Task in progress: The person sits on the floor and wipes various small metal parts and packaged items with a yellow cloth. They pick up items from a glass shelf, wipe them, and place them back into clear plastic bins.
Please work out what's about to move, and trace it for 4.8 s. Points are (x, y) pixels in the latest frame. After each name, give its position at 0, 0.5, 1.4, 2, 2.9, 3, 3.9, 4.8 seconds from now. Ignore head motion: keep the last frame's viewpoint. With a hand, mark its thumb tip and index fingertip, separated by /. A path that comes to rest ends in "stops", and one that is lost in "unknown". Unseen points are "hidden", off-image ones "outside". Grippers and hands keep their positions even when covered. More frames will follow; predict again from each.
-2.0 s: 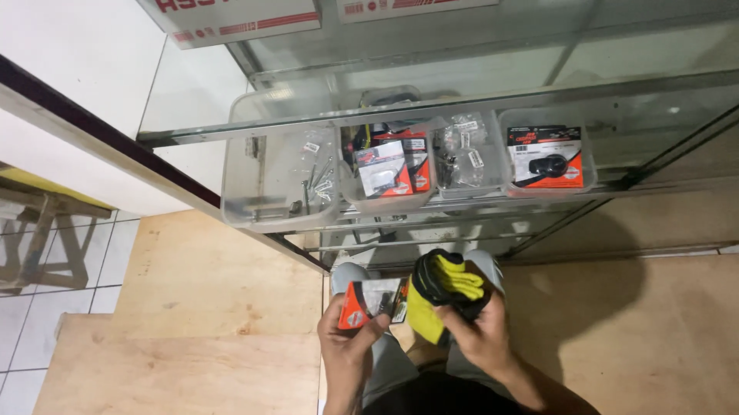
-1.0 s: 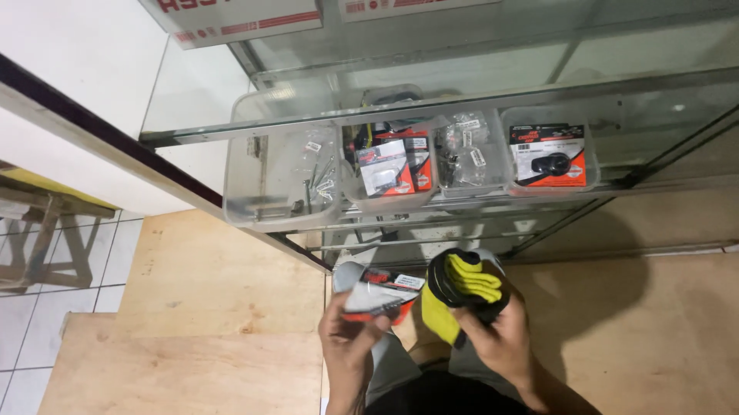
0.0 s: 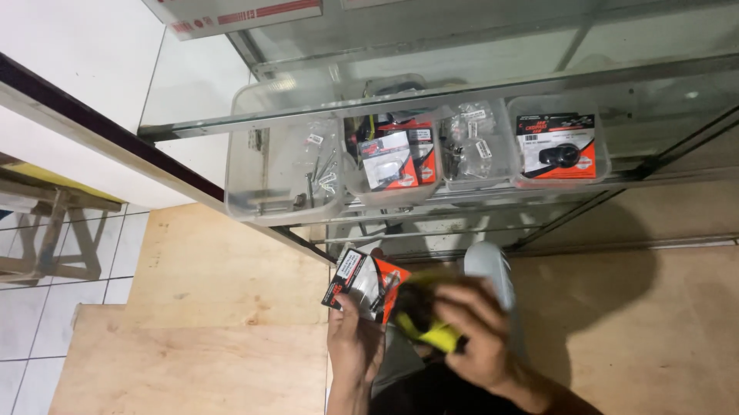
yellow and black cloth: (427, 316) (445, 316) (427, 322) (422, 323) (443, 354) (427, 360) (386, 317) (422, 361)
orange, white and black parts packet: (365, 286) (374, 297) (361, 285) (370, 287) (399, 314) (403, 306) (377, 288) (381, 314)
left hand: (340, 295)/(362, 279) (357, 295)/(381, 280) (342, 290)/(357, 276) (374, 305)/(362, 300) (389, 331)/(408, 283) (377, 330)/(413, 296) (352, 296)/(381, 269) (361, 316)/(367, 286)
right hand: (431, 333)/(424, 307) (447, 339)/(446, 295) (438, 333)/(427, 292) (440, 331)/(429, 301) (437, 373)/(434, 327) (412, 364)/(424, 333) (383, 329)/(382, 331) (417, 372)/(434, 352)

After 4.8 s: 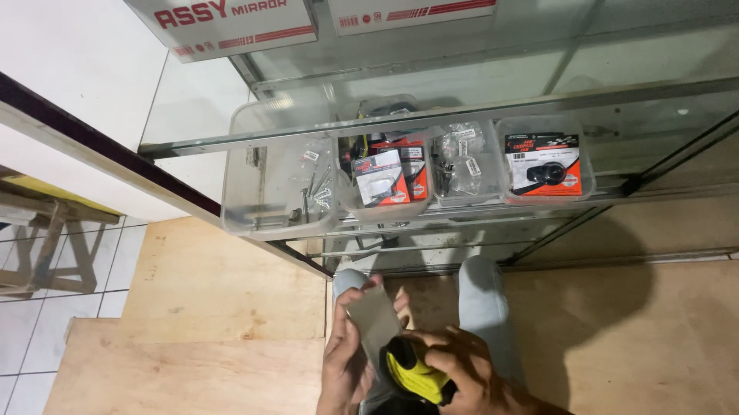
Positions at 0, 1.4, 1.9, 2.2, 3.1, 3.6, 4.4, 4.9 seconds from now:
yellow and black cloth: (416, 370) (485, 305) (486, 303) (486, 308) (498, 311) (457, 339) (477, 294) (452, 333)
long silver bolt: hidden hidden hidden hidden (282, 168) (394, 292) (416, 331) (421, 313)
left hand: (356, 324)/(362, 294) (359, 141)/(344, 106) (334, 125)/(333, 102) (317, 202)/(306, 197) (279, 179)/(282, 164) (401, 325)/(408, 326) (403, 347)/(413, 367) (421, 345)/(425, 349)
right hand: (411, 381)/(428, 361) (470, 316)/(480, 288) (475, 314)/(480, 296) (473, 316)/(481, 296) (484, 316)/(494, 297) (461, 366)/(467, 323) (465, 304)/(481, 302) (442, 360)/(457, 352)

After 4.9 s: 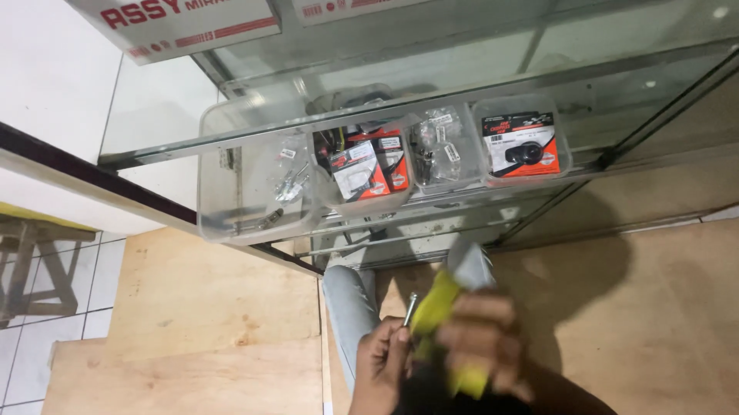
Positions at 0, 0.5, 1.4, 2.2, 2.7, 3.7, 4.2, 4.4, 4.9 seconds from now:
yellow and black cloth: (442, 329) (416, 345) (442, 344) (452, 340) (424, 347) (459, 312) (445, 326) (440, 306) (419, 335)
long silver bolt: (410, 311) (415, 302) (427, 315) (424, 318) (420, 305) (414, 334) (384, 319) (350, 302) (384, 304)
left hand: (414, 343)/(417, 347) (416, 356)/(416, 324) (411, 348)/(426, 367) (416, 342)/(422, 357) (417, 358)/(418, 330) (407, 345)/(408, 349) (404, 334)/(391, 309) (365, 313)/(378, 310) (402, 354)/(411, 334)
right hand: (435, 357)/(448, 347) (409, 371)/(421, 367) (424, 363)/(445, 370) (449, 367)/(460, 356) (404, 366)/(427, 369) (449, 338)/(442, 302) (418, 349)/(430, 306) (431, 319)/(439, 290) (414, 343)/(419, 349)

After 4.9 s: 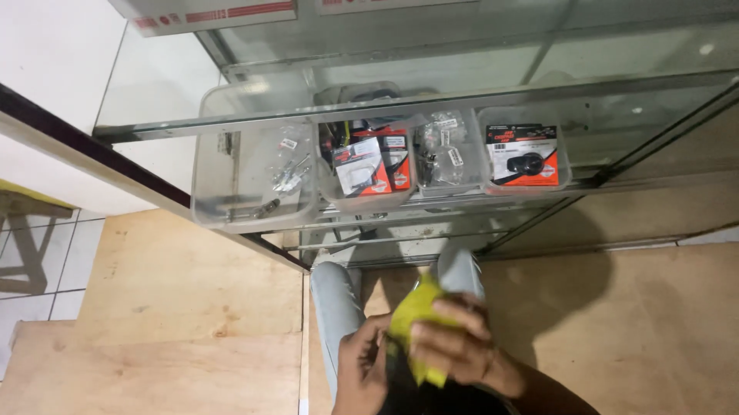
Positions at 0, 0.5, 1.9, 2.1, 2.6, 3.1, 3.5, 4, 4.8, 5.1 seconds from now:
yellow and black cloth: (416, 326) (417, 341) (430, 319) (460, 276) (447, 326) (519, 281) (541, 288) (538, 296) (560, 312) (554, 309)
long silver bolt: (383, 294) (416, 299) hidden (405, 297) (413, 302) (427, 149) hidden hidden hidden hidden
left hand: (397, 343)/(407, 325) (396, 335)/(410, 345) (400, 326)/(411, 339) (398, 321)/(405, 333) (411, 335)/(415, 336) (422, 181)/(419, 185) (451, 150)/(441, 159) (277, 154)/(280, 158) (292, 151)/(293, 150) (282, 140)/(278, 143)
right hand: (409, 334)/(415, 339) (409, 349)/(418, 358) (420, 331)/(429, 335) (451, 280)/(459, 275) (445, 348)/(464, 337) (523, 292)/(527, 267) (543, 310)/(553, 276) (541, 320)/(549, 280) (558, 319)/(564, 291) (549, 313)/(562, 289)

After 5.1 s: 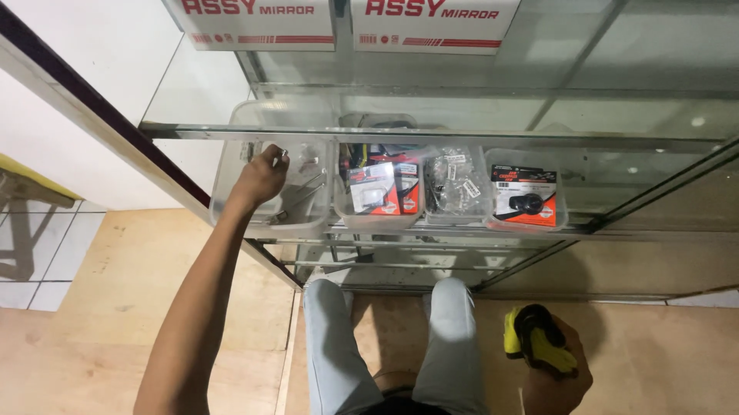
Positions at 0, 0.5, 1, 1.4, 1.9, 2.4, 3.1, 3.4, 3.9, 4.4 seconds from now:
yellow and black cloth: (538, 338) (530, 344) (432, 329) (418, 360) (424, 336) (418, 337) (448, 311) (438, 313) (438, 297) (441, 288)
long silver bolt: (281, 157) (232, 200) (399, 350) (398, 352) (396, 354) (395, 344) (394, 330) (405, 341) (405, 355) (409, 354)
left hand: (287, 159)/(282, 161) (245, 217)/(256, 208) (396, 363)/(410, 360) (406, 378)/(413, 366) (395, 372)/(405, 361) (388, 371)/(398, 353) (388, 347)/(402, 356) (399, 355)/(402, 375) (393, 357)/(392, 383) (396, 359)/(399, 377)
right hand: (533, 342)/(545, 318) (521, 344)/(527, 319) (417, 338)/(425, 338) (401, 371)/(414, 376) (417, 352)/(424, 347) (407, 348)/(414, 345) (438, 324)/(451, 322) (424, 321)/(438, 320) (426, 306)/(442, 306) (436, 300)/(443, 297)

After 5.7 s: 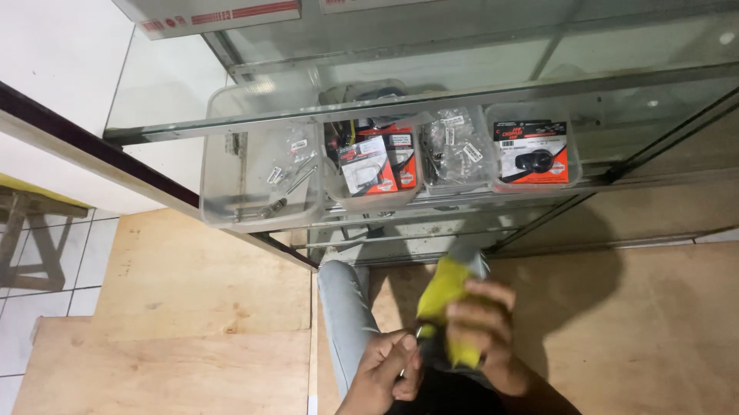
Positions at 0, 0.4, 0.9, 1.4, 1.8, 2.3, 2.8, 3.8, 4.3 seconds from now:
yellow and black cloth: (446, 311) (439, 341) (439, 328) (439, 341) (437, 350) (448, 352) (451, 331) (457, 337) (435, 329)
long silver bolt: (416, 337) (415, 328) (414, 318) (413, 308) (400, 309) (403, 318) (399, 304) (359, 299) (401, 306)
left hand: (412, 344)/(413, 369) (414, 340)/(427, 353) (414, 331)/(421, 343) (405, 328)/(414, 335) (395, 321)/(409, 338) (389, 324)/(399, 348) (396, 316)/(409, 335) (371, 309)/(378, 303) (405, 336)/(414, 328)
right hand: (437, 320)/(446, 325) (427, 358)/(446, 356) (439, 337)/(444, 332) (437, 341)/(438, 336) (434, 341)/(432, 329) (449, 347)/(440, 334) (453, 337)/(449, 325) (461, 355)/(440, 326) (424, 337)/(435, 334)

